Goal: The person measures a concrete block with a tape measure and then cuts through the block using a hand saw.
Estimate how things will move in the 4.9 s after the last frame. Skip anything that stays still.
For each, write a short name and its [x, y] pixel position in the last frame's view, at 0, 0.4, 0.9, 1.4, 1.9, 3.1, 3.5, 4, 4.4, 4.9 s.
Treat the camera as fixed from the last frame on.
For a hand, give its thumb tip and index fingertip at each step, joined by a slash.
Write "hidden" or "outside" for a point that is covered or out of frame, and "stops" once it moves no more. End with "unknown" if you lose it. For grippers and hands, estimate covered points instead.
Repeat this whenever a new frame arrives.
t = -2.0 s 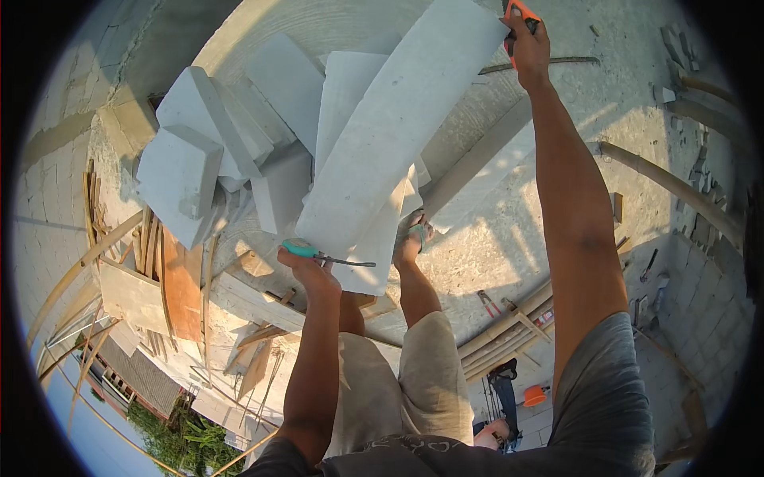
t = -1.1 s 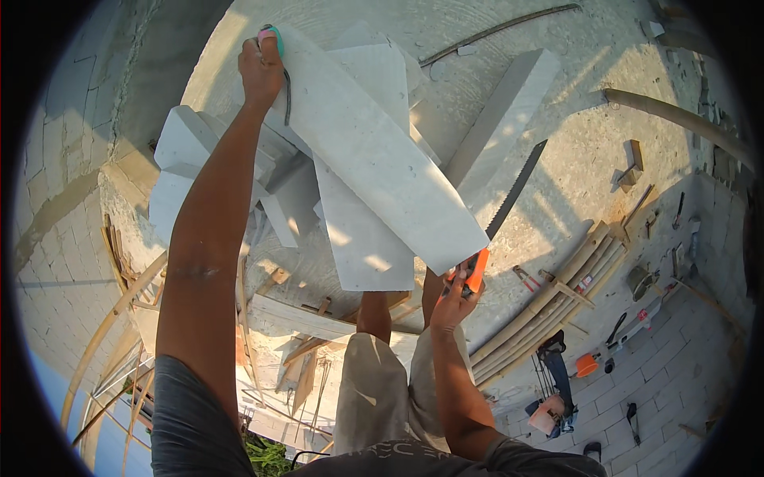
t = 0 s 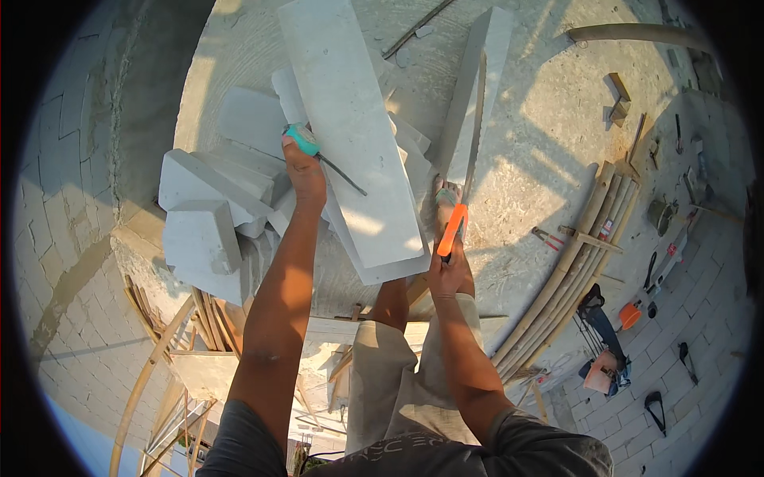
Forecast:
long white concrete block: [353, 136] [338, 144] [337, 142] [368, 138] [362, 130] stops
hand saw with orange handle: [469, 176] [490, 113] [360, 98] stops
pink and teal tape measure: [301, 141] [294, 174] [300, 177] [345, 195] [353, 173] [277, 45] [281, 46] [285, 45] [287, 43] [294, 54]
left hand: [287, 131]/[311, 126] [284, 173]/[293, 159] [285, 176]/[298, 159] [335, 192]/[331, 177] [362, 183]/[353, 154] [288, 39]/[283, 43] [288, 39]/[286, 44] [290, 40]/[289, 42] [293, 37]/[286, 45] [297, 49]/[294, 52]
right hand: [434, 242]/[446, 231] [441, 175]/[455, 159] [423, 154]/[433, 145] [406, 188]/[416, 160] [396, 161]/[397, 134] outside [350, 6]/[359, 3] [357, 4]/[369, 2] [363, 4]/[380, 4] [361, 9]/[373, 2]

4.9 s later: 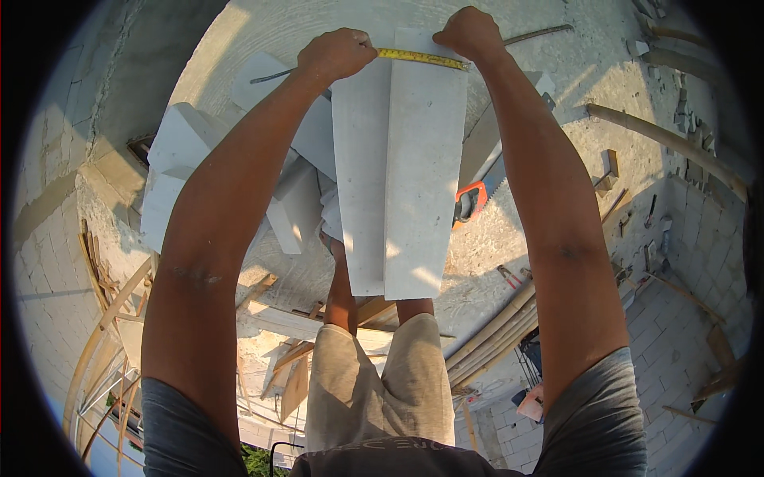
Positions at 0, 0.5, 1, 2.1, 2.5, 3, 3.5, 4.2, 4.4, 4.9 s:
pink and teal tape measure: [361, 51] [359, 154] [363, 296] [362, 290] [363, 290] [362, 289] [363, 289] [334, 300] [316, 271] [361, 205]
left hand: [367, 48]/[358, 49] [372, 151]/[366, 150] [373, 292]/[367, 288] [369, 284]/[359, 284] [370, 283]/[360, 283] [371, 282]/[361, 282] [372, 282]/[362, 282] [350, 292]/[333, 287] [333, 259]/[318, 255] [370, 197]/[351, 177]
right hand: [440, 36]/[452, 33] [476, 163]/[475, 159] [446, 291]/[445, 285] [425, 283]/[426, 279] [434, 280]/[436, 278] [426, 279]/[430, 277] [422, 277]/[426, 275] [428, 292]/[430, 296] [439, 270]/[437, 276] [456, 194]/[475, 191]

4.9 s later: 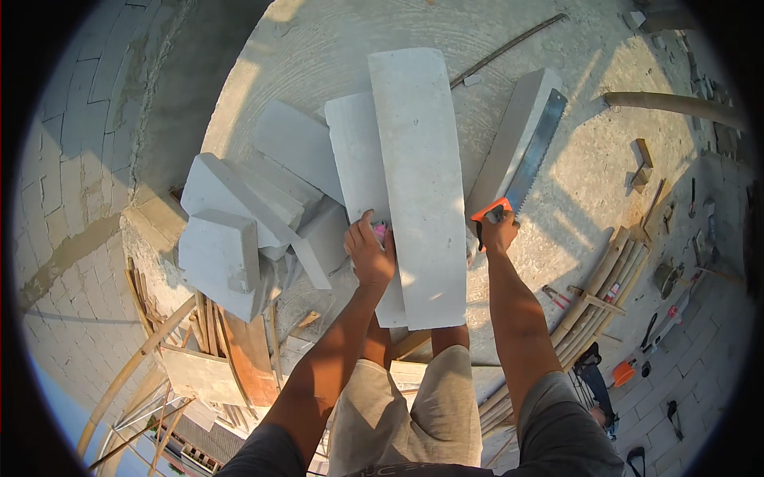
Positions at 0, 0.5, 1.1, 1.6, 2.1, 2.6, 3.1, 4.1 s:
long white concrete block: [424, 185] [406, 183] [406, 184] [430, 184] stops
hand saw with orange handle: [523, 179] [519, 180] [519, 190] [510, 174] [471, 151] [447, 162] [448, 168] [448, 147]
left hand: [391, 227]/[370, 208] [401, 201]/[372, 187] [401, 203]/[371, 184] [409, 195]/[392, 178] unknown
right hand: [488, 214]/[508, 208] [460, 227]/[478, 214] [468, 229]/[473, 222] [477, 232]/[482, 222] [463, 250]/[464, 254] [441, 254]/[443, 258] [436, 272]/[450, 262] [449, 254]/[464, 256]

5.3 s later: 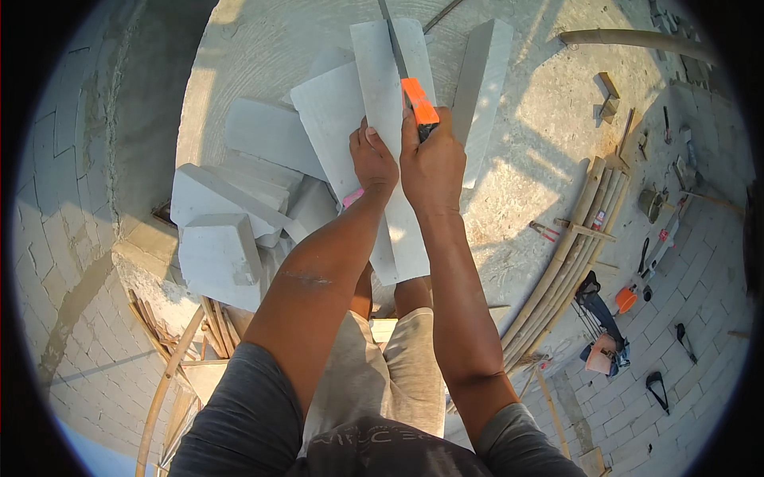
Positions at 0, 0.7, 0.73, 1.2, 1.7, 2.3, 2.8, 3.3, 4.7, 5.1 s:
hand saw with orange handle: [400, 62] [411, 151] [413, 134] [408, 129] [408, 97] [400, 77] [401, 93] [402, 108] [396, 94] [407, 109]
right hand: [409, 127]/[423, 136] [416, 231]/[434, 231] [415, 223]/[432, 224] [416, 204]/[431, 208] [411, 158]/[430, 168] [408, 132]/[423, 145] [411, 161]/[427, 171] [417, 156]/[432, 163] [417, 147]/[435, 142] [429, 178]/[447, 170]

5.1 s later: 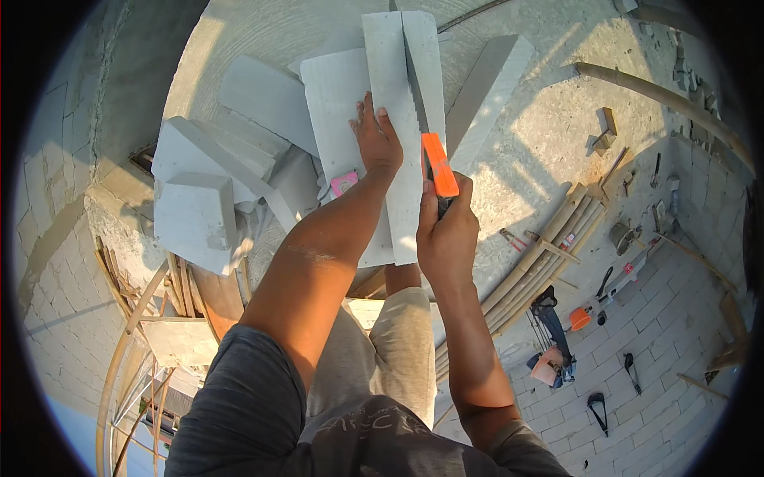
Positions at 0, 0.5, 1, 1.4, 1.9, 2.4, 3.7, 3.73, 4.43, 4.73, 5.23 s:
hand saw with orange handle: [420, 110] [418, 74] [421, 90] [417, 92] [418, 89] [417, 96] [422, 113] [419, 103] [423, 229] [416, 137] [418, 164]
right hand: [426, 181]/[444, 176] [420, 144]/[438, 146] [419, 158]/[438, 160] [415, 169]/[433, 170] [411, 158]/[429, 162] [413, 157]/[429, 165] [416, 189]/[433, 190] [415, 150]/[432, 155] [421, 311]/[436, 304] [413, 194]/[429, 200] [420, 234]/[434, 235]

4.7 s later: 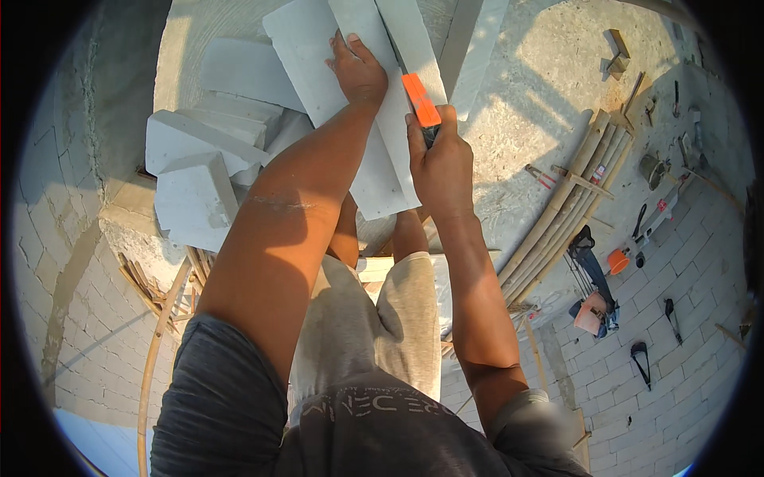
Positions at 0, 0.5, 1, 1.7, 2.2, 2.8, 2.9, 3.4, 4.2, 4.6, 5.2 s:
long white concrete block: [403, 75] [403, 75] [403, 75] [412, 62] [418, 61] [414, 84] [406, 87] [374, 97] [424, 92] [428, 84] [412, 81]
hand saw with orange handle: [399, 58] [407, 86] [398, 75] [415, 89] [427, 94] [405, 92] [390, 86] [290, 108] [419, 84] [413, 87] [422, 76]
left hand: [354, 38]/[340, 33] [356, 46]/[342, 39] [356, 38]/[344, 32] [372, 39]/[354, 30] [387, 44]/[364, 30] outside outside outside outside outside [389, 52]/[366, 25]
right hand: [409, 121]/[429, 125] [424, 164]/[442, 163] [406, 158]/[423, 157] [431, 170]/[442, 164] [452, 170]/[460, 170] [362, 186]/[399, 148] [339, 203]/[373, 150] [274, 264]/[272, 204] [368, 180]/[406, 128] [370, 181]/[410, 132] [439, 148]/[456, 125]

